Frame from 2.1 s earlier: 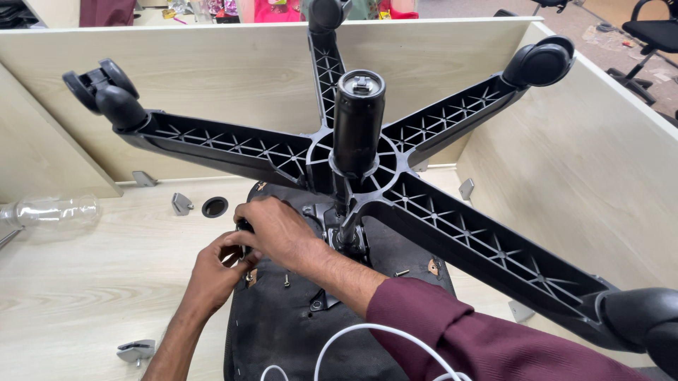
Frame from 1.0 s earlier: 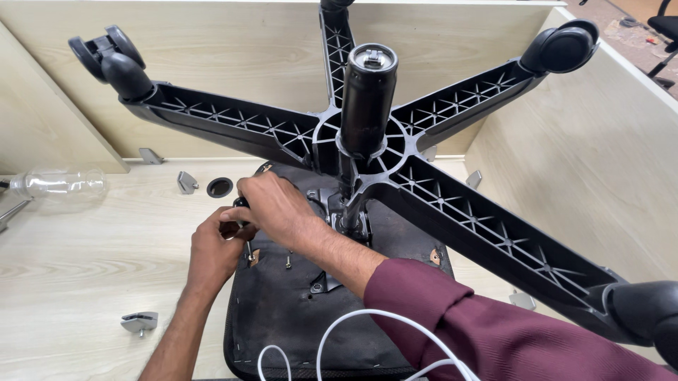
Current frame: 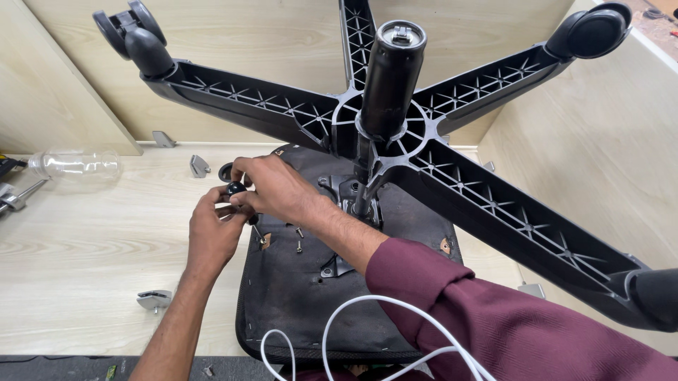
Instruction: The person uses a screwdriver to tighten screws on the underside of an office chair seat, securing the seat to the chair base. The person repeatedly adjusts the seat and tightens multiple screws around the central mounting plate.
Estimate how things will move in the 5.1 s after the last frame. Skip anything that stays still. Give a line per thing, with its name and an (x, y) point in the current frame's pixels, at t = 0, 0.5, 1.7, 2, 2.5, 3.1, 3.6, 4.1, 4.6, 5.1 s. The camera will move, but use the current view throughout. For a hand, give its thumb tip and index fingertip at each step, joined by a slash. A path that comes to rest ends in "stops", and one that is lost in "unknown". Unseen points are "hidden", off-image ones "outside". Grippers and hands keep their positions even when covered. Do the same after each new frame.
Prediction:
left hand: (251, 207)/(236, 193) (262, 216)/(254, 206) (255, 205)/(247, 190) (257, 213)/(249, 197) (257, 214)/(251, 197) (261, 207)/(251, 194) (254, 209)/(247, 198) (255, 215)/(246, 191) (258, 216)/(242, 197) (250, 210)/(232, 182)
right hand: (236, 199)/(239, 181) (229, 209)/(245, 191) (235, 203)/(229, 184) (244, 209)/(254, 186) (244, 208)/(253, 190) (241, 201)/(229, 177) (236, 204)/(230, 181) (237, 207)/(242, 184) (242, 210)/(234, 187) (239, 199)/(222, 196)

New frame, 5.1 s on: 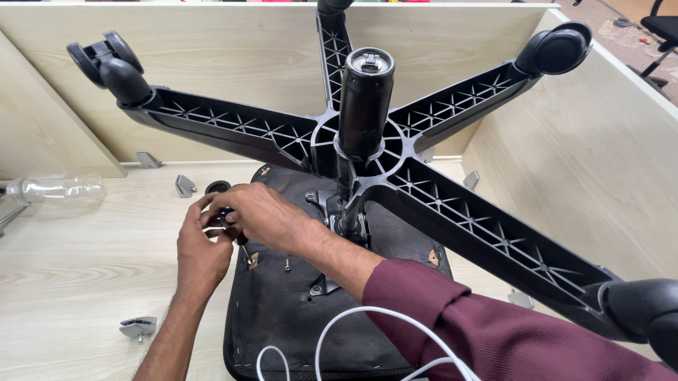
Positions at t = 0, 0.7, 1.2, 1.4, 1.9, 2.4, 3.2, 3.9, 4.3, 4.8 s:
left hand: (234, 229)/(216, 201) (243, 229)/(222, 198) (237, 226)/(218, 200) (242, 233)/(227, 209) (242, 232)/(230, 207) (240, 231)/(228, 207) (240, 227)/(223, 208) (240, 227)/(225, 205) (251, 235)/(233, 212) (243, 231)/(229, 209)
right hand: (222, 219)/(205, 216) (220, 218)/(216, 206) (222, 214)/(211, 203) (219, 227)/(231, 206) (220, 225)/(229, 207) (217, 224)/(226, 210) (222, 221)/(251, 214) (228, 226)/(207, 203) (234, 228)/(239, 213) (215, 225)/(231, 212)

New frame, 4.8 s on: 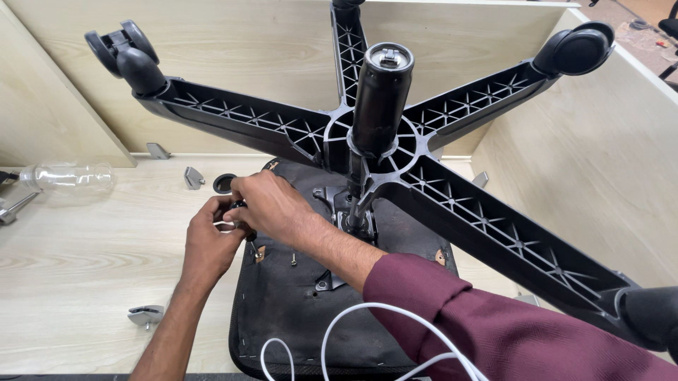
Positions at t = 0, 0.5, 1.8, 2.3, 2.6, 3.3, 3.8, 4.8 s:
left hand: (254, 225)/(241, 203) (259, 231)/(236, 189) (251, 234)/(233, 194) (253, 237)/(236, 201) (248, 228)/(237, 201) (251, 226)/(232, 200) (250, 226)/(231, 197) (255, 230)/(242, 219)
right hand: (228, 218)/(243, 206) (236, 217)/(263, 208) (236, 225)/(254, 203) (236, 225)/(241, 207) (236, 235)/(231, 207) (234, 220)/(241, 205) (239, 221)/(233, 203) (243, 226)/(238, 211)

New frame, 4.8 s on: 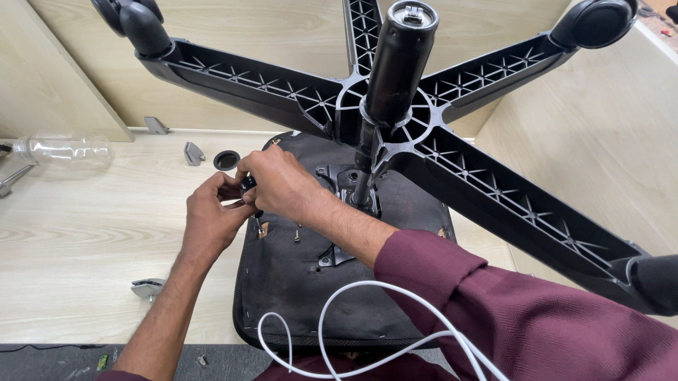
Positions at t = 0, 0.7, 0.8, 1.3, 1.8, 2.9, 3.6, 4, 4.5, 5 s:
black-handled screwdriver: (253, 198) (255, 196) (255, 195) (253, 196) (254, 203) (251, 199) (264, 202) (290, 238) (335, 266) (311, 243)
silver screw: (413, 240) (413, 240) (413, 240) (413, 240) (413, 240) (413, 240) (413, 240) (413, 240) (413, 240) (426, 255)
left hand: (258, 202)/(245, 191) (251, 203)/(250, 185) (249, 204)/(250, 185) (266, 201)/(244, 189) (264, 198)/(246, 194) (256, 201)/(246, 194) (273, 211)/(269, 193) (308, 248)/(306, 226) (355, 287)/(358, 260) (331, 249)/(317, 223)
right hand: (246, 198)/(242, 182) (240, 193)/(255, 183) (243, 193)/(261, 189) (250, 197)/(235, 187) (254, 197)/(237, 182) (245, 194)/(234, 181) (269, 214)/(263, 177) (348, 290)/(345, 262) (426, 253)/(427, 235) (420, 258)/(419, 253)

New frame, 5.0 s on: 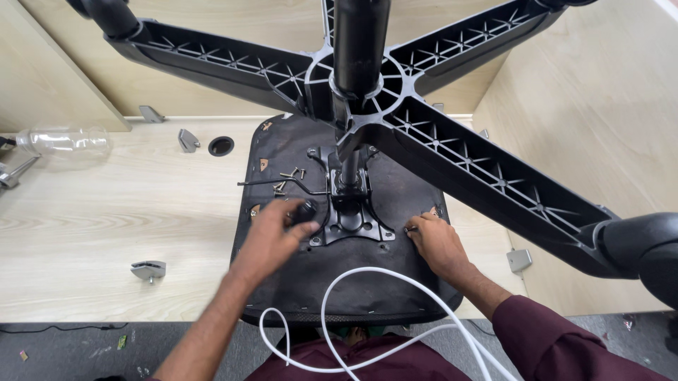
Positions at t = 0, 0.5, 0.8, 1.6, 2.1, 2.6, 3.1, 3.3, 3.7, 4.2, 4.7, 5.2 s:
black-handled screwdriver: (298, 219) (292, 222) (280, 216) (301, 53) (307, 56) (311, 105) (315, 104) (320, 105) (347, 103) (357, 105) (360, 108) (347, 175)
silver screw: (412, 229) (432, 237) (436, 241) (438, 241) hidden hidden hidden hidden hidden hidden hidden hidden
left hand: (317, 225)/(303, 201) (309, 219)/(302, 206) (304, 200)/(298, 210) (368, 33)/(359, 10) (373, 37)/(367, 6) (362, 101)/(348, 51) (376, 92)/(366, 53) (382, 87)/(375, 58) (393, 81)/(370, 48) (399, 79)/(377, 55) (398, 81)/(364, 51) (382, 143)/(365, 95)
right hand: (411, 234)/(411, 230) (432, 239)/(433, 239) (435, 251)/(434, 253) (434, 248)/(437, 257) (432, 248)/(435, 255) (431, 250)/(435, 259) (433, 251)/(438, 259) (433, 250)/(437, 256) (435, 253)/(439, 253) stops

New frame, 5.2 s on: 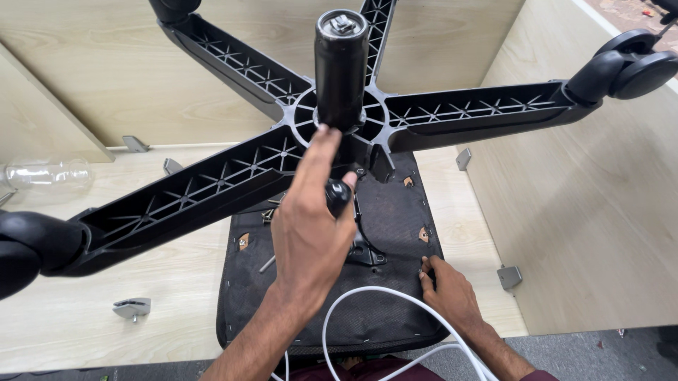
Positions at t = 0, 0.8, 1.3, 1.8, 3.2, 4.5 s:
black-handled screwdriver: (321, 212) (299, 299) (298, 310) stops
silver screw: hidden (436, 247) (430, 229) stops
left hand: (353, 178)/(334, 134) (336, 308)/(351, 271) (328, 307)/(353, 275) (329, 311)/(353, 276) stops
right hand: (424, 276)/(425, 277) (437, 250)/(436, 246) (435, 230)/(434, 222) (430, 235)/(428, 230) (426, 241)/(436, 222) (427, 239)/(434, 222)

